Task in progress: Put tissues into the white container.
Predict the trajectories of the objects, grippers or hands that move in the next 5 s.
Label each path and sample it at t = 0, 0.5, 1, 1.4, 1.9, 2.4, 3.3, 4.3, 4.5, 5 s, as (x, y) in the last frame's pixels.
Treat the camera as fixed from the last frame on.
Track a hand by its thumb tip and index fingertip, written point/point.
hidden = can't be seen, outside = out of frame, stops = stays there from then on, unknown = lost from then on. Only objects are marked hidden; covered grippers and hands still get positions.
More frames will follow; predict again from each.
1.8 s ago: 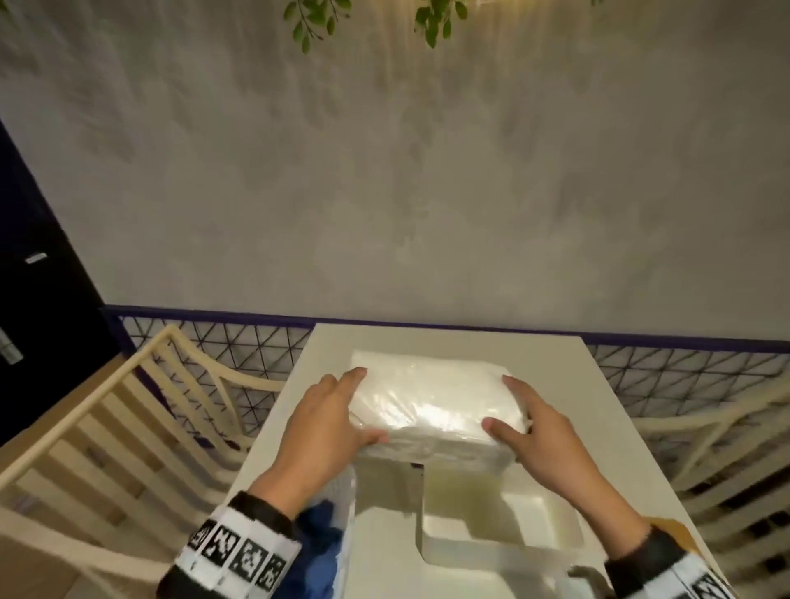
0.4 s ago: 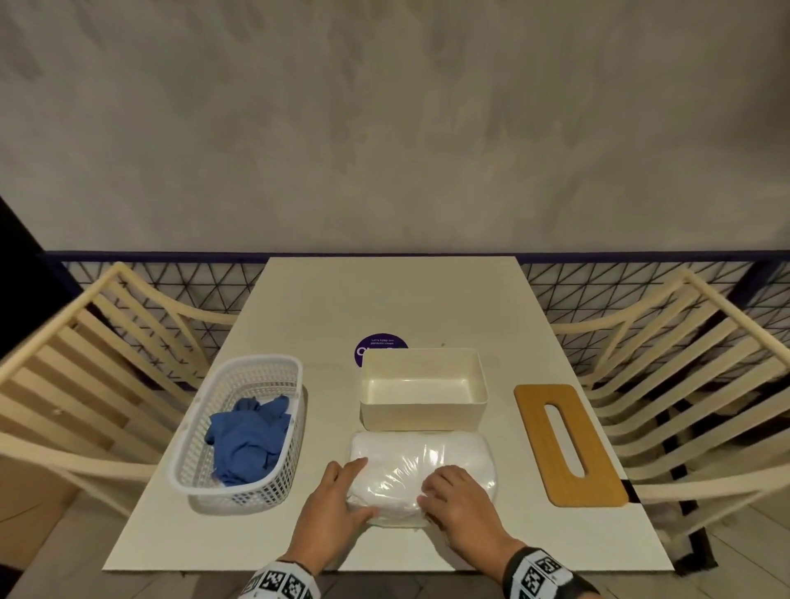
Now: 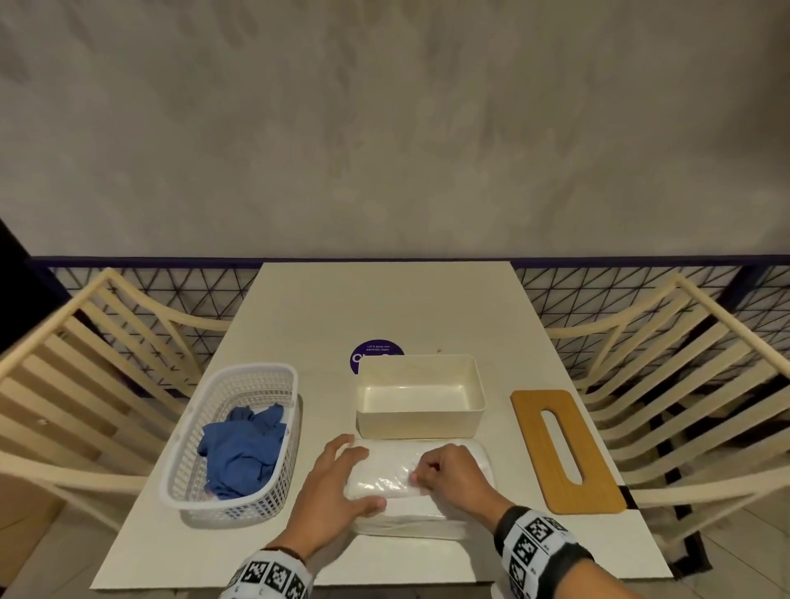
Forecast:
clear plastic tissue wrapper: (417, 488) (419, 491) (422, 487) (422, 487) (422, 491) (410, 501) (413, 511) (415, 518) (416, 518) (418, 471)
stack of white tissues: (417, 479) (421, 490) (421, 490) (421, 490) (421, 490) (407, 492) (411, 498) (412, 493) (414, 489) (418, 475)
left hand: (387, 504)/(370, 455) (365, 432)/(368, 440) (365, 443)/(363, 433) (353, 425)/(365, 440) (336, 441)/(338, 443) (378, 564)/(348, 452) (389, 505)/(365, 450) (386, 542)/(360, 441) (380, 522)/(328, 431) (387, 455)/(370, 415)
right hand: (415, 473)/(421, 488) (466, 446)/(464, 449) (475, 444)/(476, 438) (459, 428)/(464, 460) (498, 418)/(493, 427) (400, 486)/(408, 450) (416, 503)/(414, 476) (414, 492)/(398, 470) (415, 490)/(393, 465) (419, 472)/(387, 440)

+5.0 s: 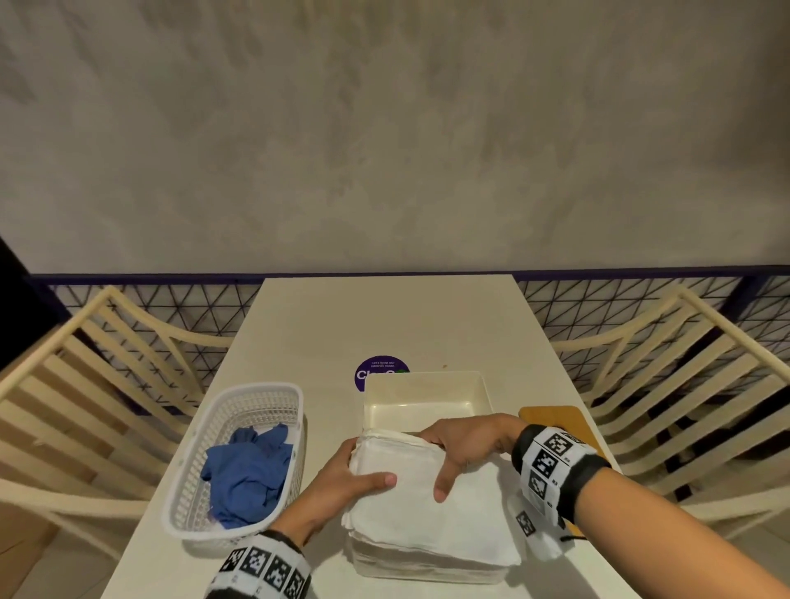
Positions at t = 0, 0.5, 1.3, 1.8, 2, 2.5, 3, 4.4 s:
clear plastic tissue wrapper: (428, 566) (428, 566) (428, 566) (428, 566) (428, 566) (428, 566) (428, 566) (421, 502)
stack of white tissues: (432, 500) (436, 490) (438, 382) (434, 382) (434, 383) (435, 392) (432, 386) (432, 385)
stack of white tissues: (428, 563) (428, 563) (428, 563) (428, 563) (428, 563) (428, 563) (428, 563) (420, 509)
left hand: (400, 481)/(379, 437) (394, 460)/(383, 421) (392, 369)/(371, 384) (386, 392)/(365, 378) (384, 394)/(364, 373) (385, 399)/(375, 364) (386, 388)/(396, 376) (390, 542)/(365, 466)
right hand: (432, 497)/(398, 463) (437, 484)/(410, 459) (480, 370)/(491, 374) (469, 383)/(488, 384) (469, 387)/(489, 385) (466, 396)/(471, 397) (466, 387)/(453, 373) (432, 511)/(433, 489)

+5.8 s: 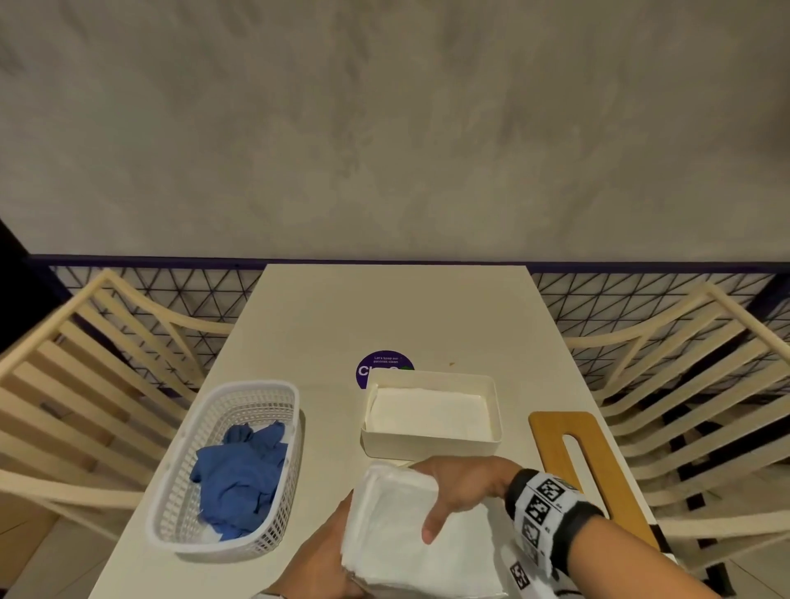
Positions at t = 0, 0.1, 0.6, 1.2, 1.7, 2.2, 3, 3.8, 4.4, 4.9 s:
clear plastic tissue wrapper: (417, 562) (415, 579) (429, 497) stops
stack of white tissues: (427, 534) (424, 518) (442, 486) (452, 492) (443, 452) (437, 357) (436, 392) stops
slotted wooden lid: (589, 475) (589, 475) (589, 475) (589, 475) (589, 475) (589, 475) (589, 475) (589, 475) (589, 475) (591, 407)
left hand: (387, 582)/(356, 481) (395, 597)/(365, 509) (366, 494)/(350, 412) (426, 467)/(421, 451) (392, 400)/(394, 398) (391, 334)/(372, 353) (387, 387)/(373, 367) (386, 416)/(404, 385) (382, 411)/(396, 382) (391, 404)/(392, 375)
right hand: (416, 535)/(391, 493) (421, 522)/(394, 477) (436, 483)/(417, 446) (440, 493)/(422, 452) (498, 482)/(467, 442) (482, 353)/(484, 357) (477, 393)/(495, 394) (480, 412)/(466, 401) (474, 410)/(467, 399) (540, 409)/(535, 399)

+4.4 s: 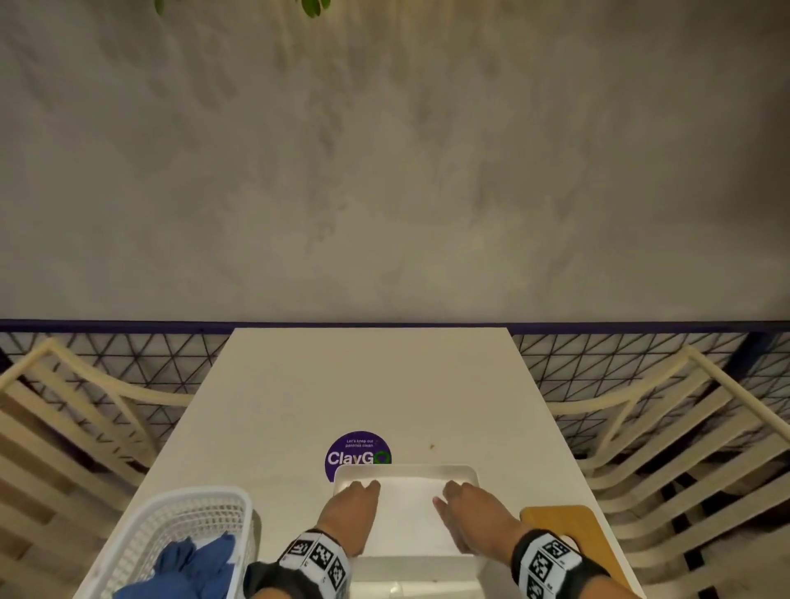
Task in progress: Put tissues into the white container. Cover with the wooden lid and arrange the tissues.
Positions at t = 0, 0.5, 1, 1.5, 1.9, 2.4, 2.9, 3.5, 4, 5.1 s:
stack of white tissues: (406, 516) (411, 532) (411, 532) (411, 532) (411, 532) (411, 532) (411, 532) (411, 532) (411, 532) (375, 516)
slotted wooden lid: (570, 541) (578, 598) (581, 597) outside (437, 551) (409, 505) stops
left hand: (351, 521)/(369, 480) (360, 518)/(363, 476) outside/(390, 579) (469, 538)/(442, 495) (348, 536)/(347, 519) (341, 502)/(339, 498) (333, 517)/(336, 494) (347, 535)/(358, 466) (349, 531)/(357, 462) (372, 528)/(338, 477)
right hand: (458, 516)/(451, 500) (534, 516)/(527, 502) outside outside/(545, 532) (513, 557)/(529, 520) (489, 514)/(487, 490) (490, 524)/(483, 493) (468, 529)/(453, 483) (467, 525)/(451, 475) (398, 494)/(390, 493)

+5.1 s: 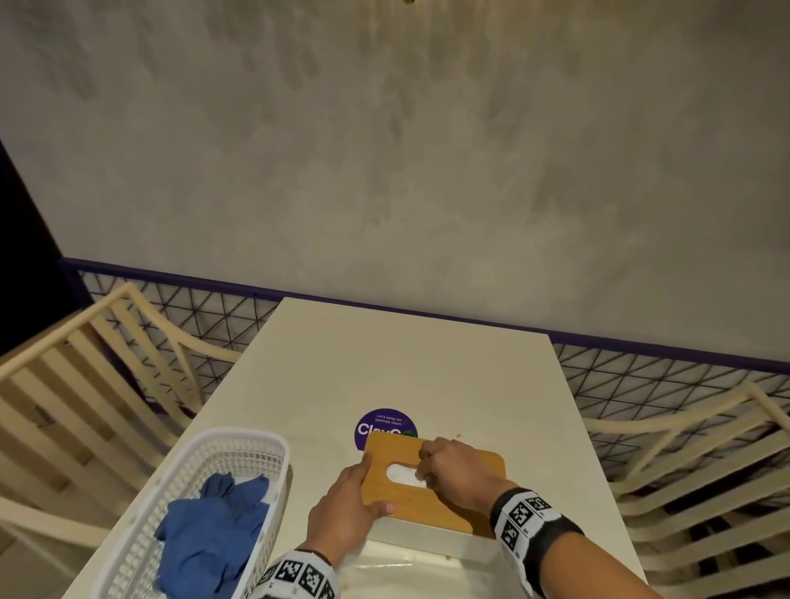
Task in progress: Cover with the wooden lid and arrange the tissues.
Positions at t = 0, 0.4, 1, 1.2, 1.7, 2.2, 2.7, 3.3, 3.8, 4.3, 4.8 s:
stack of white tissues: (407, 475) (411, 476) (433, 481) (426, 478) (434, 479) (423, 478) (432, 474) (418, 469) (420, 475) (420, 473) (427, 473)
left hand: (396, 494)/(369, 443) (396, 498)/(370, 443) (422, 462)/(420, 463) (414, 458)/(419, 464) (428, 481)/(417, 468) (396, 453)/(409, 457) (411, 459)/(418, 449) (411, 462)/(415, 460) (405, 464)/(413, 454) (403, 455)/(407, 445) (397, 459)/(400, 444)
right hand: (424, 469)/(416, 467) (432, 464)/(423, 468) (441, 462)/(431, 468) (425, 486)/(441, 474) (453, 460)/(441, 468) (446, 466)/(440, 477) (449, 453)/(440, 459) (434, 482)/(435, 452) (436, 484)/(438, 460) (444, 472)/(444, 452) (452, 481)/(461, 477)

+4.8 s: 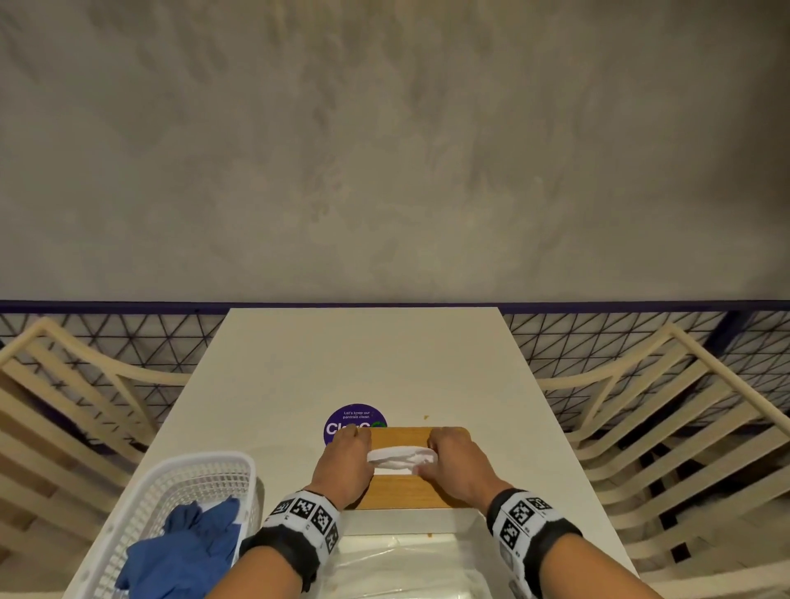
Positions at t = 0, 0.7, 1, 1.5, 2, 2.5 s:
left hand: (368, 451)/(368, 436) (367, 451)/(367, 457) (365, 437)/(366, 451) (370, 437)/(368, 452) (357, 454)/(352, 451) (352, 450)/(361, 439)
right hand: (423, 462)/(431, 456) (434, 460)/(438, 457) (444, 445)/(450, 460) (427, 448)/(444, 462) (447, 467)/(448, 454) (448, 461)/(440, 451)

